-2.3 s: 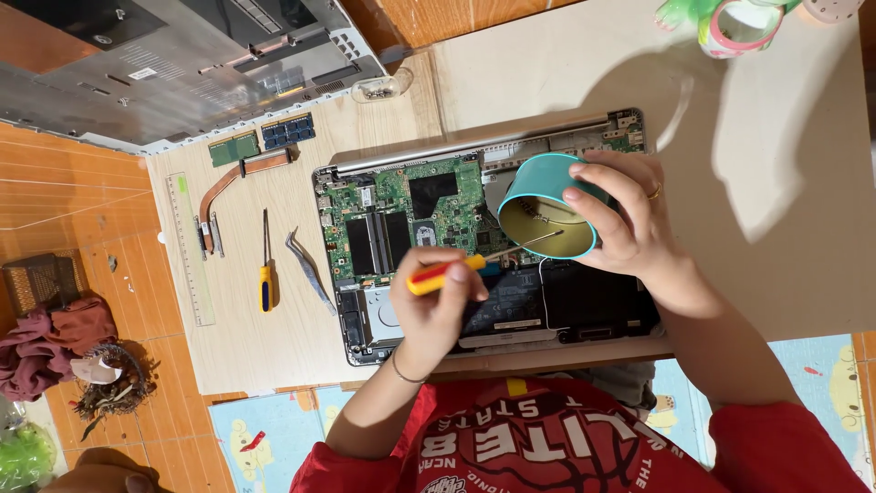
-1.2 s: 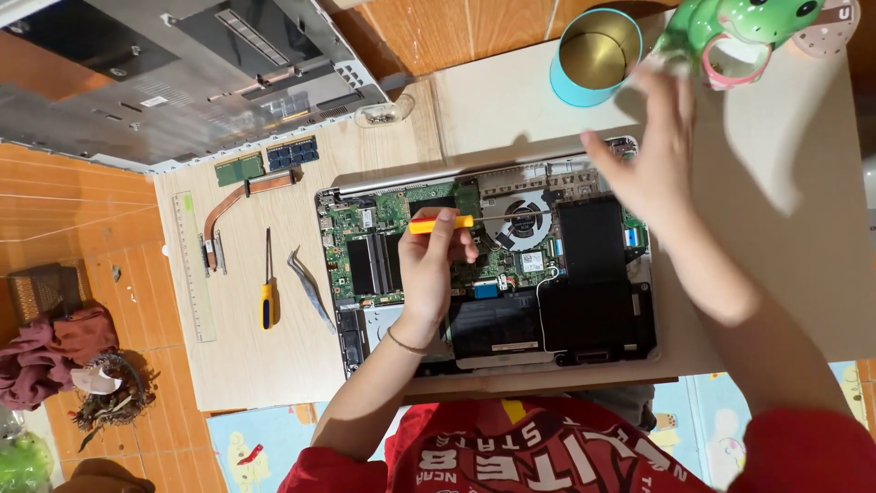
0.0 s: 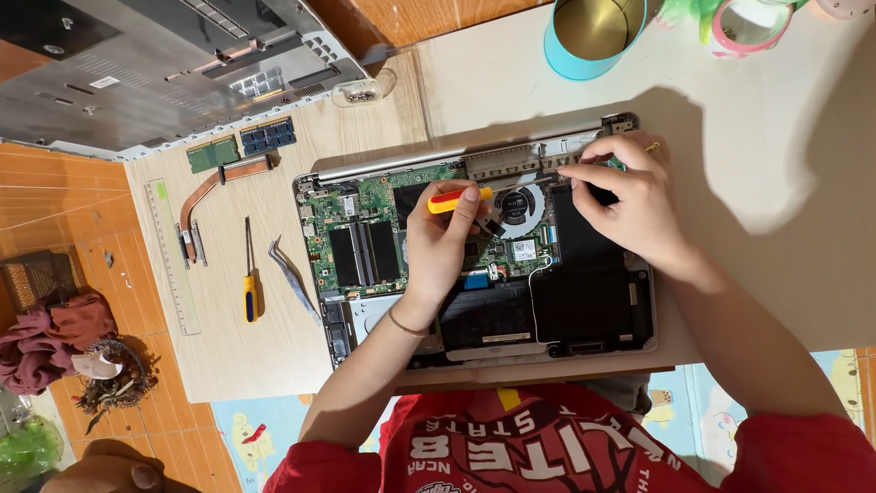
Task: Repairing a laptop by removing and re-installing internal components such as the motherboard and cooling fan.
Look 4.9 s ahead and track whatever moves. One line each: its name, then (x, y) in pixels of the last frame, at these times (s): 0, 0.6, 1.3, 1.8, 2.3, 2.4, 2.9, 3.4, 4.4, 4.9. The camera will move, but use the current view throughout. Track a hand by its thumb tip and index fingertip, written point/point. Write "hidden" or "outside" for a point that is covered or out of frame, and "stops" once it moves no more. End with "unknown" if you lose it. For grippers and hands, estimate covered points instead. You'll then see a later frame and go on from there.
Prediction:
red and yellow screwdriver: (482, 194) (479, 195) (429, 190) (501, 199) (529, 188) (530, 187) (531, 189) hidden hidden hidden
left hand: (472, 195)/(476, 189) (470, 193)/(475, 189) (407, 190)/(415, 182) (515, 202)/(499, 191) (547, 191)/(527, 177) (549, 191)/(527, 177) (550, 193)/(530, 179) (571, 177)/(570, 173) (599, 173)/(616, 120) (609, 177)/(615, 159)
right hand: (576, 183)/(564, 171) (575, 190)/(563, 184) (571, 196)/(563, 185) (577, 189)/(567, 176) (575, 189)/(567, 176) (574, 188)/(567, 177) (575, 191)/(565, 177) (576, 202)/(585, 191) (576, 192)/(586, 166) (571, 188)/(584, 165)

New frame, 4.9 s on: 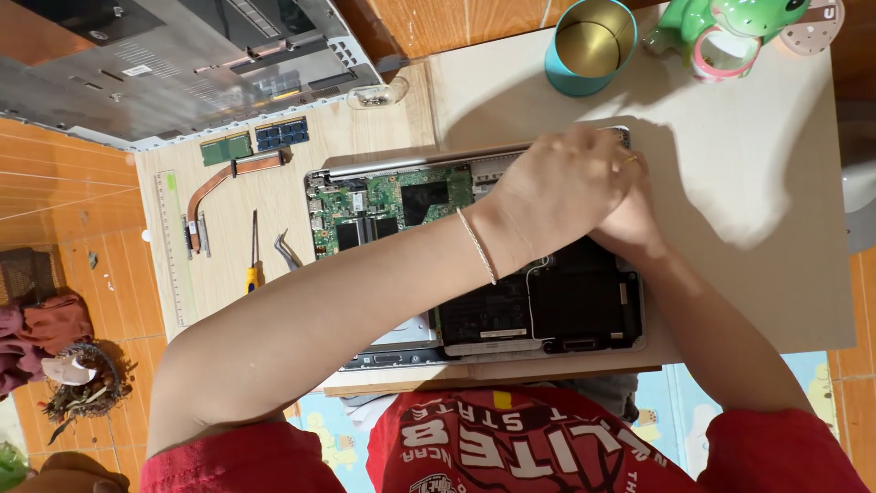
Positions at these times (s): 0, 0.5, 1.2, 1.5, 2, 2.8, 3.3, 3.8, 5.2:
red and yellow screwdriver: hidden hidden hidden hidden hidden (270, 324) (326, 315) (339, 316) (275, 299)
left hand: (590, 179)/(595, 164) (595, 187)/(616, 170) (585, 179)/(588, 171) (556, 172)/(557, 175) (524, 217)/(521, 200) (283, 323)/(279, 315) (343, 325)/(335, 307) (359, 326)/(348, 308) (256, 169)/(259, 151)
right hand: (556, 196)/(568, 175) (557, 191)/(562, 173) (556, 194)/(561, 168) (560, 199)/(559, 182) (564, 201)/(565, 186) (555, 209)/(549, 185) (591, 267)/(626, 228) (627, 249)/(643, 222) (589, 234)/(593, 214)

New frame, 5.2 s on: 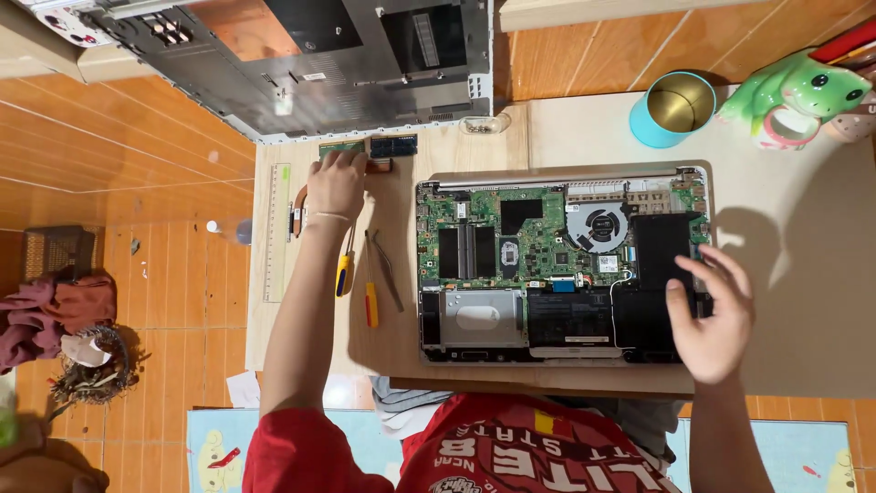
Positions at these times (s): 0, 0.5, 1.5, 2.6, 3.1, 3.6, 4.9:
copper heat pipe heatsink: (333, 170) (332, 149) (569, 201) (552, 209) stops
left hand: (357, 174)/(363, 159) (338, 155)/(344, 145) (542, 225)/(551, 210) (520, 235)/(518, 220) (521, 236)/(518, 220) (523, 233)/(517, 218) (520, 229)/(513, 227)
right hand: (676, 281)/(684, 264) (695, 283)/(702, 267) (650, 201)/(637, 205) (636, 212)/(635, 200) (631, 212)/(633, 201) stops

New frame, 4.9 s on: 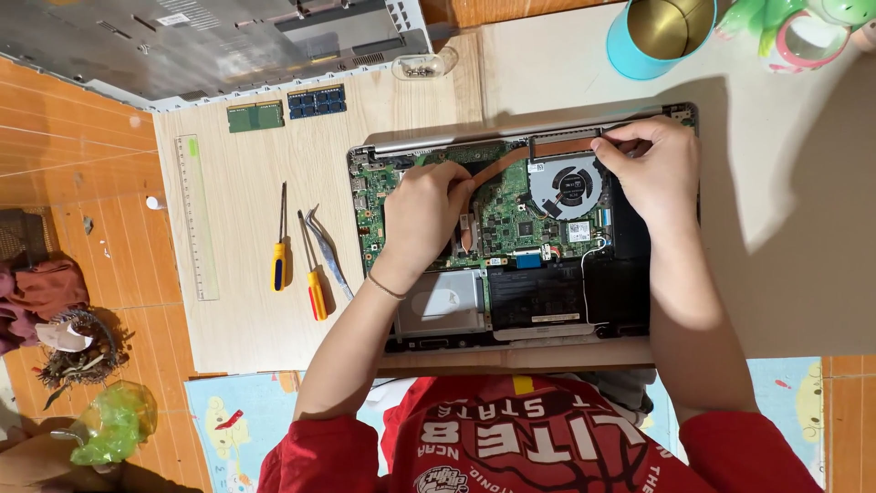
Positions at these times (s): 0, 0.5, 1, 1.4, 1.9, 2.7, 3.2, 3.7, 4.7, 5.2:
copper heat pipe heatsink: (511, 159) (511, 159) (512, 159) (512, 159) (502, 159) (498, 159) (498, 159) (495, 158) (496, 160) (489, 165)
left hand: (471, 183)/(463, 182) (471, 187)/(462, 184) (482, 191)/(479, 170) (477, 193)/(476, 173) (410, 263)/(419, 235) (444, 277)/(453, 244) (443, 277)/(455, 247) (454, 284)/(456, 248) (449, 284)/(453, 246) (305, 266)/(301, 248)
right hand: (595, 143)/(607, 136) (569, 161)/(556, 144) (571, 168)/(565, 149) (539, 196)/(564, 151) (534, 188)/(535, 152) (542, 192)/(541, 148) (541, 201)/(545, 149) (470, 243)/(475, 193) (475, 241)/(508, 148) (471, 244)/(504, 151)

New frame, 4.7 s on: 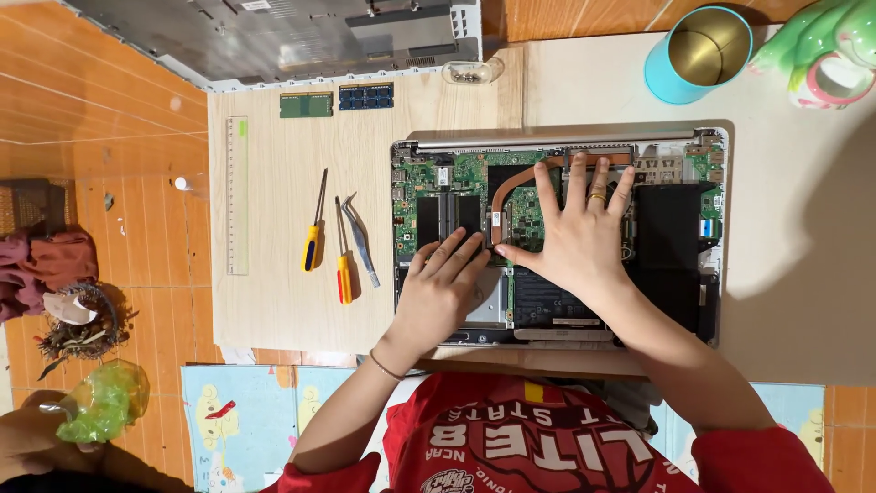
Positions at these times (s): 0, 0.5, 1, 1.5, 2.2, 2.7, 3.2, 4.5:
teal metal tin: (699, 55) (699, 55) (699, 55) (717, 57) (461, 166) (469, 194) (462, 188) (512, 214)
red and yellow screwdriver: (342, 260) (342, 260) (342, 260) (342, 260) (342, 260) (342, 260) (342, 260) (416, 286)
copper heat pipe heatsink: (534, 171) (526, 177) (532, 177) (583, 177) (534, 176) (533, 167) stops
left hand: (473, 288)/(482, 251) (336, 254)/(335, 236) (362, 229)/(347, 210) (664, 99)/(697, 68) (423, 213)/(437, 195) (430, 225)/(439, 209) (359, 272)/(333, 259) (423, 299)/(393, 283)
right hand: (501, 248)/(544, 162) (497, 251)/(540, 165) (495, 253)/(541, 164) (498, 260)/(547, 171) (503, 254)/(547, 165) (486, 257)/(512, 146) (464, 230)/(469, 131) (483, 239)/(569, 185)

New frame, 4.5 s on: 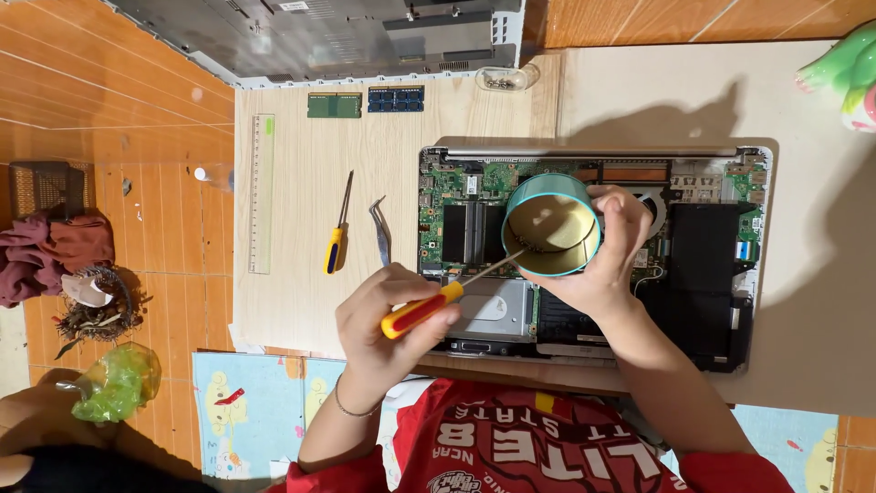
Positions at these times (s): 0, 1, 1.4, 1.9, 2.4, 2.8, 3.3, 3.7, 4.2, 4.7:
teal metal tin: (550, 226) (541, 234) (539, 234) (540, 235) (542, 231) (567, 185) (619, 79) stops
red and yellow screwdriver: (449, 293) (483, 287) (484, 288) (485, 288) (451, 256) (412, 238) (414, 233) (420, 235) (429, 235) (400, 238)
left hand: (456, 307)/(427, 289) (502, 299)/(481, 280) (505, 299)/(482, 280) (504, 298)/(484, 279) (451, 261)/(432, 250) (387, 227)/(396, 233) (392, 224)/(403, 229) (400, 224)/(409, 227) (412, 224)/(419, 227) (383, 231)/(390, 234)
right hand: (512, 247)/(614, 200) (505, 260)/(589, 214) (506, 261)/(586, 214) (505, 261)/(589, 214) (509, 256)/(589, 205) (535, 221)/(625, 139) (598, 123)/(676, 31) (524, 236)/(523, 218) (506, 244)/(514, 234) (494, 232)/(501, 224)

